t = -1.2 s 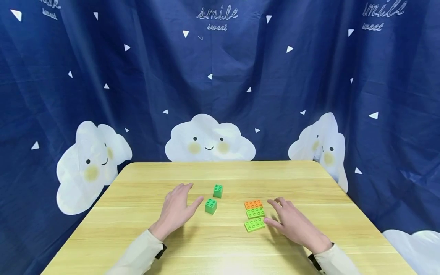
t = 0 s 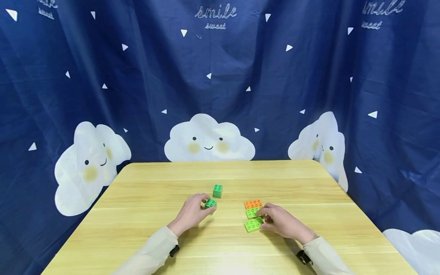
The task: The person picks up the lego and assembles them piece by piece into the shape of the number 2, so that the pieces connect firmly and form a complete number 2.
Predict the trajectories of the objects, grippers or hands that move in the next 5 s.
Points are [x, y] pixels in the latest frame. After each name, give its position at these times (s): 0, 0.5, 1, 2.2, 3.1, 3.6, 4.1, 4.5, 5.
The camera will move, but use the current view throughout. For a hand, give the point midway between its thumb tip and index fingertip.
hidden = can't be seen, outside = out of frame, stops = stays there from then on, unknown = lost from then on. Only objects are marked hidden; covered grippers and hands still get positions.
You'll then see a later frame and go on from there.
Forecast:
green square lego brick: [210, 205] [210, 205] [212, 207] [214, 212] [224, 211] [227, 215] stops
lime green flat lego plate: [253, 225] [252, 225] [246, 225] [234, 221] stops
left hand: [212, 205] [212, 206] [212, 206] [214, 210] [222, 209] [225, 213] stops
right hand: [257, 224] [255, 225] [249, 226] [238, 222] [237, 222] [235, 223] [234, 224] [231, 217] [227, 214]

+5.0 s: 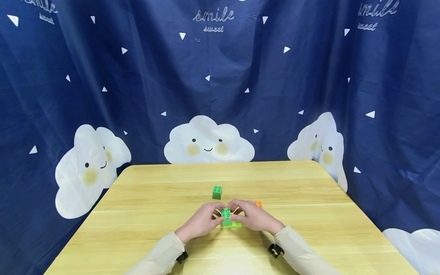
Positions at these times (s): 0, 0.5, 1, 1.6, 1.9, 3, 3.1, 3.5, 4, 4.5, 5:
right hand: [226, 215] [228, 216] [228, 217] [228, 218] [229, 218] [229, 219] [229, 219] [232, 211] [245, 200] [254, 210] [253, 215]

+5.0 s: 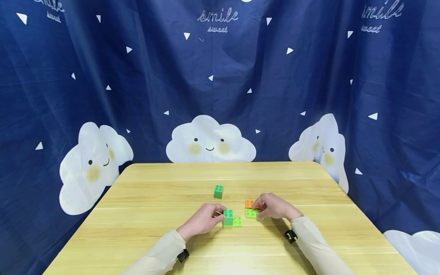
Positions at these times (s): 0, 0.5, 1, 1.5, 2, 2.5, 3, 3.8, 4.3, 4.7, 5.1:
lime green flat lego plate: [253, 214] [252, 214] [251, 213] [247, 209] [242, 204] [236, 205] [234, 207] [233, 211] stops
left hand: [225, 215] [226, 215] [226, 216] [226, 216] [225, 207] [227, 205] [225, 208] [225, 213] stops
right hand: [254, 215] [253, 217] [252, 217] [249, 210] [243, 207] [237, 207] [233, 210] [233, 213] stops

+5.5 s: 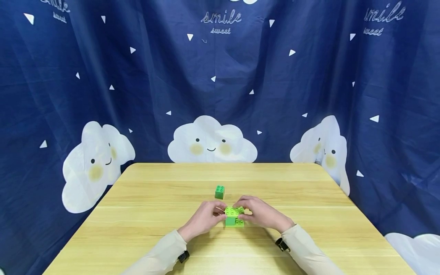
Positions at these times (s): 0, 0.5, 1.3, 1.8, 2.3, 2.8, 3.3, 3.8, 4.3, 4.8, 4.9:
right hand: [234, 214] [234, 214] [233, 215] [233, 215] [233, 215] [233, 215] [234, 216] [234, 216] [234, 215] [234, 198] [233, 194]

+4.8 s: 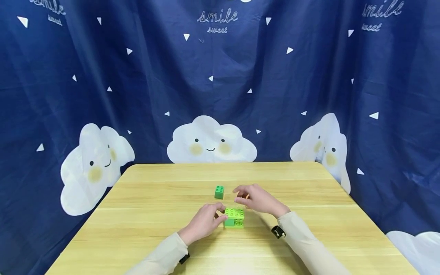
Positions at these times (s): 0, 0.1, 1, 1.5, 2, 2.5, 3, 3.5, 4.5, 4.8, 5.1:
green square lego brick: [219, 192] [219, 192] [219, 192] [219, 192] [220, 192] [221, 192] [224, 192] [229, 190] [240, 192] [241, 194] [241, 197]
right hand: [233, 198] [232, 195] [224, 185] [221, 190] [220, 191] [221, 192] [225, 190] [228, 188] [240, 190] [241, 193] [241, 196]

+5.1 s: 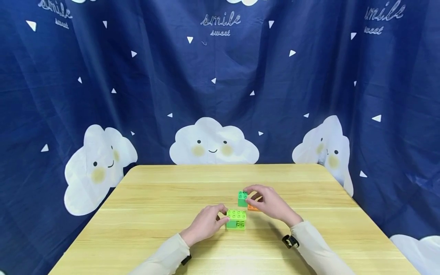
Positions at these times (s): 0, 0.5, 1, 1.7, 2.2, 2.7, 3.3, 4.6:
green square lego brick: [243, 199] [241, 205] [241, 209] stops
right hand: [243, 198] [241, 203] [241, 207] stops

